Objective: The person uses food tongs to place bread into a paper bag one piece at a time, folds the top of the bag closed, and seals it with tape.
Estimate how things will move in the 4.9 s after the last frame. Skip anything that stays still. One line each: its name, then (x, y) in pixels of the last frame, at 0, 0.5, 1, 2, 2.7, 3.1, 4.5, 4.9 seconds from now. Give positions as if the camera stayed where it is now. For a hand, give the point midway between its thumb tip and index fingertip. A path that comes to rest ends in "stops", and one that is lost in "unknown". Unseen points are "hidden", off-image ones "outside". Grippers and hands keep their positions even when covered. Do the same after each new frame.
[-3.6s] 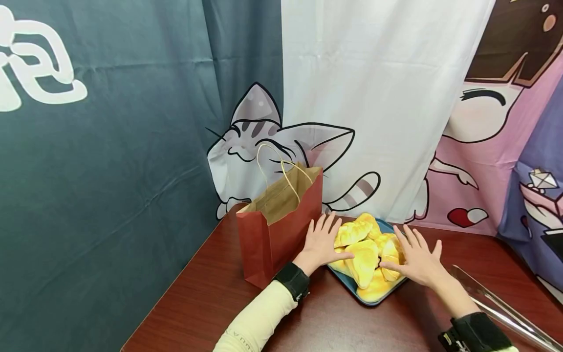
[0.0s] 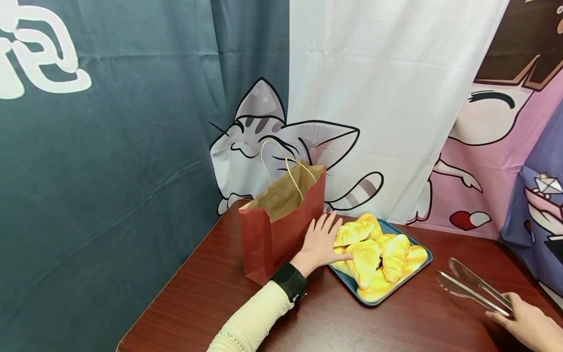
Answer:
metal food tongs: hidden (481, 290) (478, 287) (466, 276) (446, 274) (442, 273) (434, 273) (434, 273)

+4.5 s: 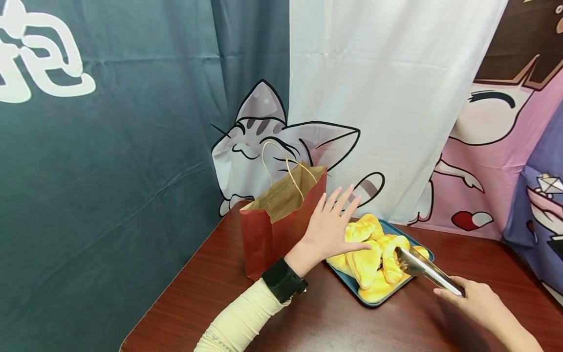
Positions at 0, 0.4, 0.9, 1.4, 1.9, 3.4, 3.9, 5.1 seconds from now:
metal food tongs: (434, 273) (433, 273) (434, 273) (434, 273) (433, 273) (433, 273) (431, 270) (426, 225)
ridged croissant: (393, 258) (393, 258) (393, 258) (393, 258) (392, 258) (392, 257) (391, 255) (384, 208)
left hand: (358, 222) (342, 200) (301, 174) (259, 170) (262, 191) (260, 193) (262, 193) (266, 196)
right hand: (434, 284) (433, 285) (433, 284) (433, 284) (432, 284) (431, 280) (429, 278) (423, 235)

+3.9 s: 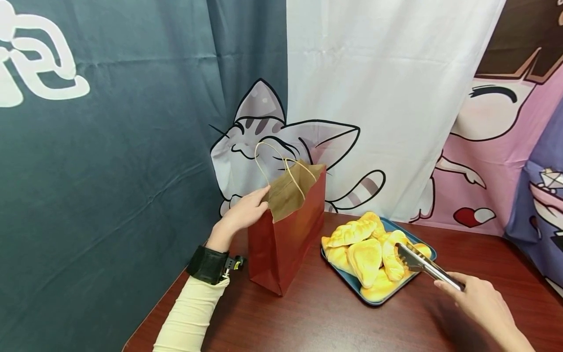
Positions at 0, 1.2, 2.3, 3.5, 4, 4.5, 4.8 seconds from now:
metal food tongs: (434, 269) (428, 223) (347, 166) (338, 181) (343, 185) (345, 185) (355, 186)
ridged croissant: (393, 254) (385, 207) (303, 151) (303, 174) (308, 176) (282, 196) hidden
right hand: (432, 277) (426, 234) (346, 177) (338, 192) (343, 195) (346, 195) (356, 196)

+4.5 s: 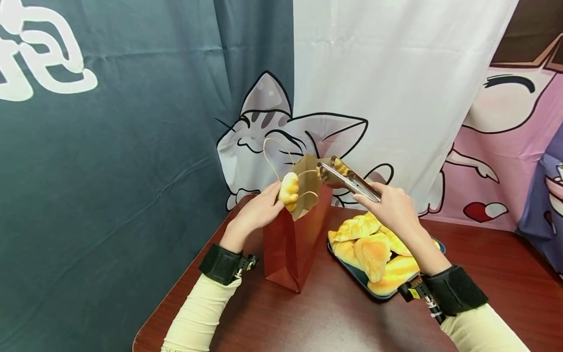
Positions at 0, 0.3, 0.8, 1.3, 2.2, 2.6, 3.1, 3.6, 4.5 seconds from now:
metal food tongs: (354, 180) (364, 181) (397, 193) (426, 217) (441, 252) (443, 257) (440, 257) stops
right hand: (354, 190) (364, 191) (396, 202) (425, 226) (442, 262) (440, 264) (441, 261) (445, 259) (444, 256)

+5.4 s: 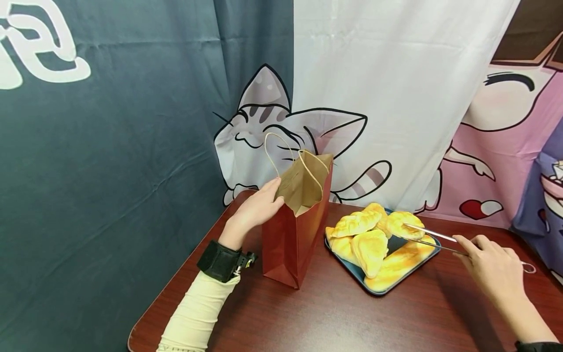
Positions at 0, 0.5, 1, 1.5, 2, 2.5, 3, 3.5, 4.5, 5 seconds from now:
metal food tongs: (443, 242) (441, 230) (433, 218) (420, 203) (400, 185) (379, 176) (358, 170) (336, 177) (341, 180) (350, 185)
round crosshatched bun: (406, 225) (402, 214) (394, 202) (377, 185) (356, 168) (334, 157) (313, 152) (290, 161) (300, 166) (309, 169)
right hand: (449, 243) (447, 232) (439, 221) (424, 203) (404, 190) (381, 180) (360, 176) (340, 183) (344, 187) (352, 190)

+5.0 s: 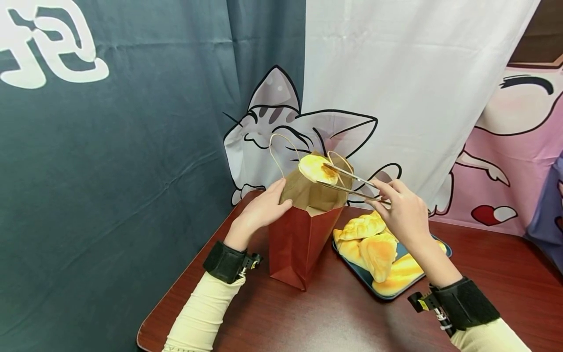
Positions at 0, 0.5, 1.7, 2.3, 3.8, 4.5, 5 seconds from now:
metal food tongs: (360, 187) (360, 188) (406, 201) (426, 221) (415, 226) (405, 223) (402, 226)
round crosshatched bun: (318, 170) (310, 210) stops
right hand: (362, 192) (363, 193) (409, 208) (429, 225) (420, 223) (412, 215) (410, 223)

